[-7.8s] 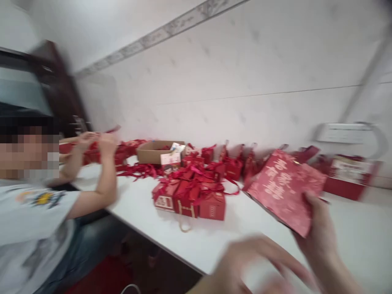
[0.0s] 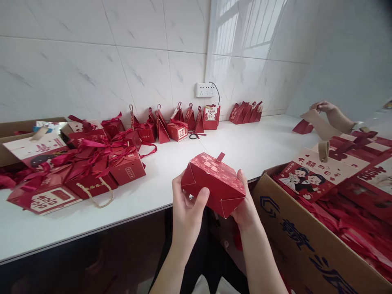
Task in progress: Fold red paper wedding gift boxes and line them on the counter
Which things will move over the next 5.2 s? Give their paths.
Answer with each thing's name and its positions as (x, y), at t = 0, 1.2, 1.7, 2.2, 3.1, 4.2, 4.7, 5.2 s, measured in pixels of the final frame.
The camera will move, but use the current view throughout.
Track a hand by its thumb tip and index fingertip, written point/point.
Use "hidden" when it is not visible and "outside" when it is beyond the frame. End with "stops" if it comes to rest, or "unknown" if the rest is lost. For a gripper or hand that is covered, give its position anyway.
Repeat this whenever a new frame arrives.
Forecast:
red floral gift box with gold characters and red loop: (213, 184) (225, 184) (235, 185) (235, 219) (251, 234) outside outside outside
left hand: (206, 185)/(194, 174) (201, 192)/(190, 176) (213, 198)/(203, 179) (220, 188)/(219, 177) (254, 175)/(247, 181) outside outside outside
right hand: (239, 167)/(217, 168) (252, 180)/(238, 170) (257, 185)/(244, 170) (249, 225)/(245, 199) (267, 230)/(248, 199) outside unknown

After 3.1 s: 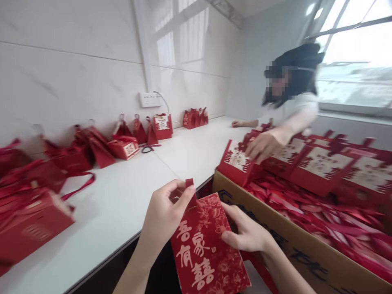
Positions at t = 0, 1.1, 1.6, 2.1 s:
red floral gift box with gold characters and red loop: (207, 247) (318, 198) (338, 203) (359, 211)
left hand: (199, 185)/(196, 191) (307, 225)/(306, 193) (312, 237)/(333, 226) (339, 240)/(328, 213)
right hand: (221, 234)/(203, 207) (313, 206)/(303, 199) unknown

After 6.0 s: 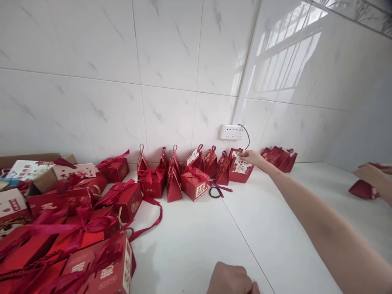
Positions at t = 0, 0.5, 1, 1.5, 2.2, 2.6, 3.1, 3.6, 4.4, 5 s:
right hand: (239, 157)/(241, 158) (248, 169)/(247, 171) (181, 265)/(204, 271) (207, 278)/(206, 290) unknown

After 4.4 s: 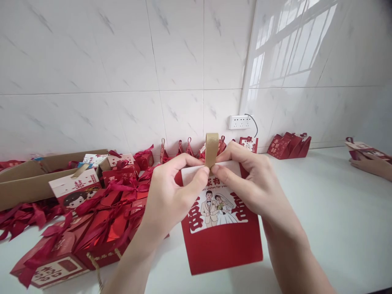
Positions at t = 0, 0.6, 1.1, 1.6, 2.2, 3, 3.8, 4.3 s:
red gift box with wedding couple picture and gold loop: (220, 216) (211, 158) (219, 152) (224, 151) (211, 166) (212, 160) (217, 163) (335, 253)
left hand: (206, 167)/(204, 175) (180, 145)/(171, 129) (213, 170)/(203, 139) (210, 176)/(206, 155) (186, 146)/(201, 153) (186, 148)/(200, 150) (191, 146)/(207, 149) (273, 246)/(269, 194)
right hand: (217, 165)/(216, 173) (224, 135)/(217, 140) unknown

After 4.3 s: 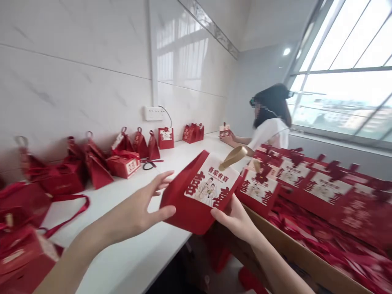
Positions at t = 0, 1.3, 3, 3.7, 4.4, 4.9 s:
red gift box with wedding couple picture and gold loop: (201, 192) (346, 188) hidden hidden hidden hidden
red gift box with round gold emblem and ribbon bow: hidden hidden outside (61, 225) (127, 203) outside
left hand: (170, 209)/(170, 173) (181, 216)/(182, 212) (160, 240)/(166, 230) (62, 261)/outside (109, 227)/(104, 204) (102, 222)/(99, 221)
right hand: (212, 207)/(210, 187) (374, 208)/(366, 201) (182, 274)/(172, 283) (108, 210)/(105, 197) (122, 214)/(131, 187) outside

